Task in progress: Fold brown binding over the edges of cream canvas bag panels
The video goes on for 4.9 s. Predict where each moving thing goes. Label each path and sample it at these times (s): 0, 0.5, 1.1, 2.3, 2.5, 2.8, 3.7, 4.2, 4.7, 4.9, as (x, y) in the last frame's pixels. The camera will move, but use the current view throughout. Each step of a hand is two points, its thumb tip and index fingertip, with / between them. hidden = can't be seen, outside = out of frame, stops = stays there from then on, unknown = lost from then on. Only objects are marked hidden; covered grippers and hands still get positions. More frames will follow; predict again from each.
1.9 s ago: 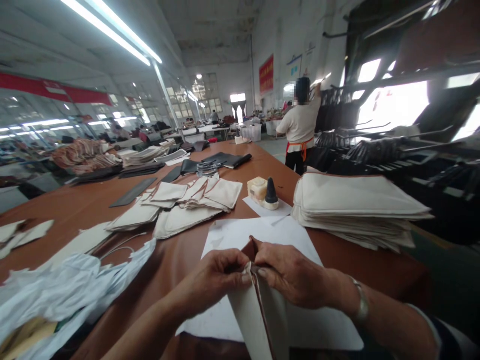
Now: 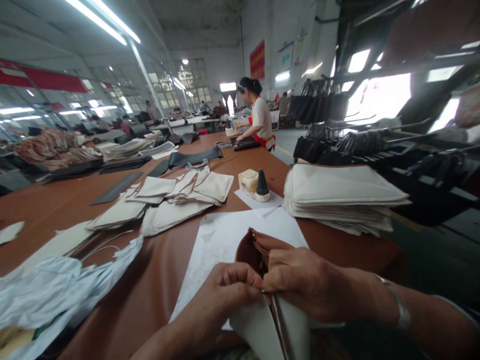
cream canvas pouch with brown trim: (270, 310) (278, 312) (277, 313) (230, 307) (253, 306) (252, 301) (245, 307) (257, 311) (264, 311) (264, 311)
left hand: (265, 294)/(260, 297) (274, 300)/(260, 305) (269, 296)/(262, 307) (243, 276)/(238, 285) (223, 285)/(241, 274) (219, 304)/(224, 283) (275, 303)/(261, 294) (271, 286)/(262, 291) (266, 281)/(262, 300) (263, 281)/(261, 299)
right hand: (276, 289)/(265, 295) (280, 274)/(283, 290) (288, 296)/(296, 305) (229, 293)/(229, 263) (242, 283)/(239, 271) (256, 258)/(255, 259) (276, 296)/(272, 288) (269, 280)/(270, 287) (265, 290)/(268, 282) (266, 287)/(270, 285)

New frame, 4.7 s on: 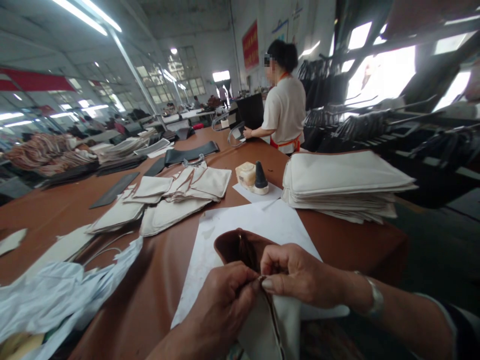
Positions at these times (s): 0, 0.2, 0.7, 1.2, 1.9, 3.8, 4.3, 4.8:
cream canvas pouch with brown trim: (266, 305) (266, 305) (270, 309) (268, 309) (275, 307) (327, 171) stops
bunch of cream canvas pouches: (199, 183) (199, 183) (199, 183) (199, 183) (199, 183) hidden (200, 184) (187, 171)
left hand: (264, 281)/(261, 300) (260, 282)/(260, 299) (267, 292)/(262, 299) (266, 294)/(257, 308) (266, 344)/(268, 318) unknown
right hand: (263, 291)/(267, 281) (265, 287)/(268, 285) (271, 290)/(265, 293) (278, 274)/(266, 284) (275, 297)/(281, 303) unknown

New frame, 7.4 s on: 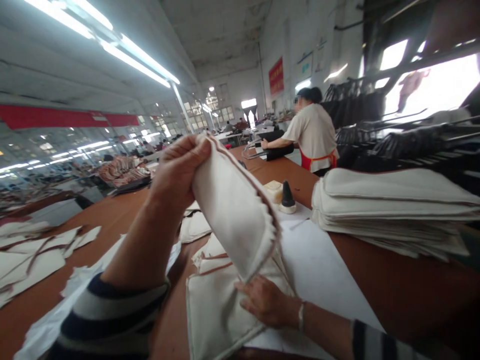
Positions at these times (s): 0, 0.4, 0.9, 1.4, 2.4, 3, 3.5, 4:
cream canvas pouch with brown trim: (236, 205) (256, 267) (286, 320) (295, 324) (302, 328) (311, 331) (315, 326) (313, 322)
left hand: (205, 138)/(208, 146) (256, 214)/(254, 212) (288, 301)/(278, 298) (292, 295)/(282, 303) (293, 298)/(290, 308) (308, 315)/(294, 326) (305, 310)/(288, 323) (311, 305)/(293, 318)
right hand: (241, 309)/(233, 286) (283, 223)/(269, 218) (290, 291)/(292, 289) (293, 277)/(296, 294) (307, 304)/(303, 311) (309, 309)/(317, 322) (316, 286)/(320, 313) (312, 300)/(310, 305)

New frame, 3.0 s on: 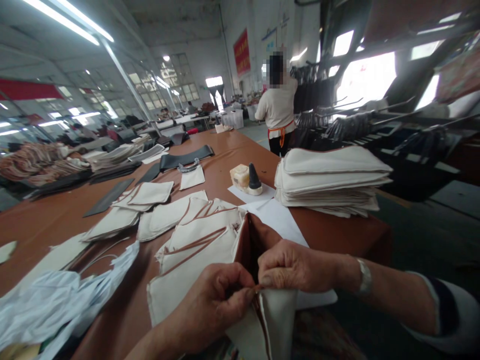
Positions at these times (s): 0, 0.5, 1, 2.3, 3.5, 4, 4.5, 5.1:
cream canvas pouch with brown trim: (264, 305) (267, 300) (267, 296) (275, 302) (251, 327) (266, 309) (272, 295) (265, 290)
left hand: (261, 291)/(251, 303) (258, 288)/(244, 303) (264, 281)/(250, 297) (268, 290)/(268, 294) (177, 254)/(235, 270) (250, 289)/(254, 286) (272, 270)/(266, 281) (272, 263)/(261, 277)
right hand: (261, 286)/(271, 294) (265, 264)/(272, 286) (265, 276)/(265, 280) (280, 287)/(283, 290) (287, 295)/(310, 306) (277, 278)/(272, 276) (273, 263)/(279, 268) (267, 264)/(269, 264)

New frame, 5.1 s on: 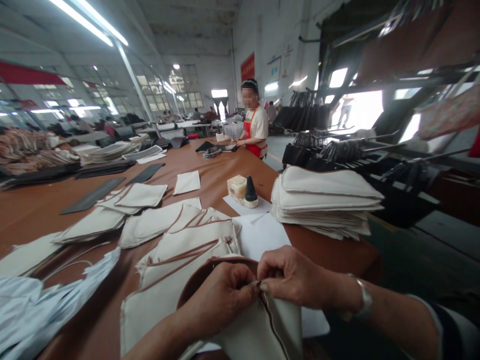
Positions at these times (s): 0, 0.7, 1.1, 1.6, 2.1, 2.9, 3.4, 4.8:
cream canvas pouch with brown trim: (259, 318) (258, 325) (264, 331) (266, 326) (266, 322) (286, 200) (327, 183) (333, 185)
cream canvas pouch with brown trim: (154, 308) (154, 308) (154, 308) (154, 308) (154, 308) hidden hidden (236, 357)
left hand: (267, 287)/(255, 302) (267, 294)/(256, 304) (267, 304)/(254, 314) (263, 312)/(259, 310) (263, 292)/(249, 311) unknown
right hand: (262, 288)/(264, 288) (276, 278)/(263, 279) (273, 297)/(282, 302) (273, 293)/(280, 299) (277, 295)/(284, 296) (311, 171)/(302, 172) (364, 175)/(370, 174) (244, 213)/(233, 220)

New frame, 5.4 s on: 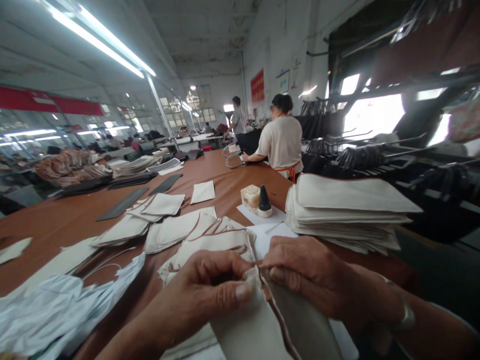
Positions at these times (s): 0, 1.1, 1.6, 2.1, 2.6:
cream canvas pouch with brown trim: (274, 320) (288, 339) (289, 344) (292, 355) (298, 359)
left hand: (255, 290)/(257, 291) (284, 313)/(277, 327) (284, 316)/(281, 329) (290, 316)/(279, 330) (295, 326)/(283, 341)
right hand: (274, 277)/(270, 283) (283, 309)/(285, 304) (289, 315)/(287, 316) (307, 338)/(295, 336) (297, 324)/(310, 340)

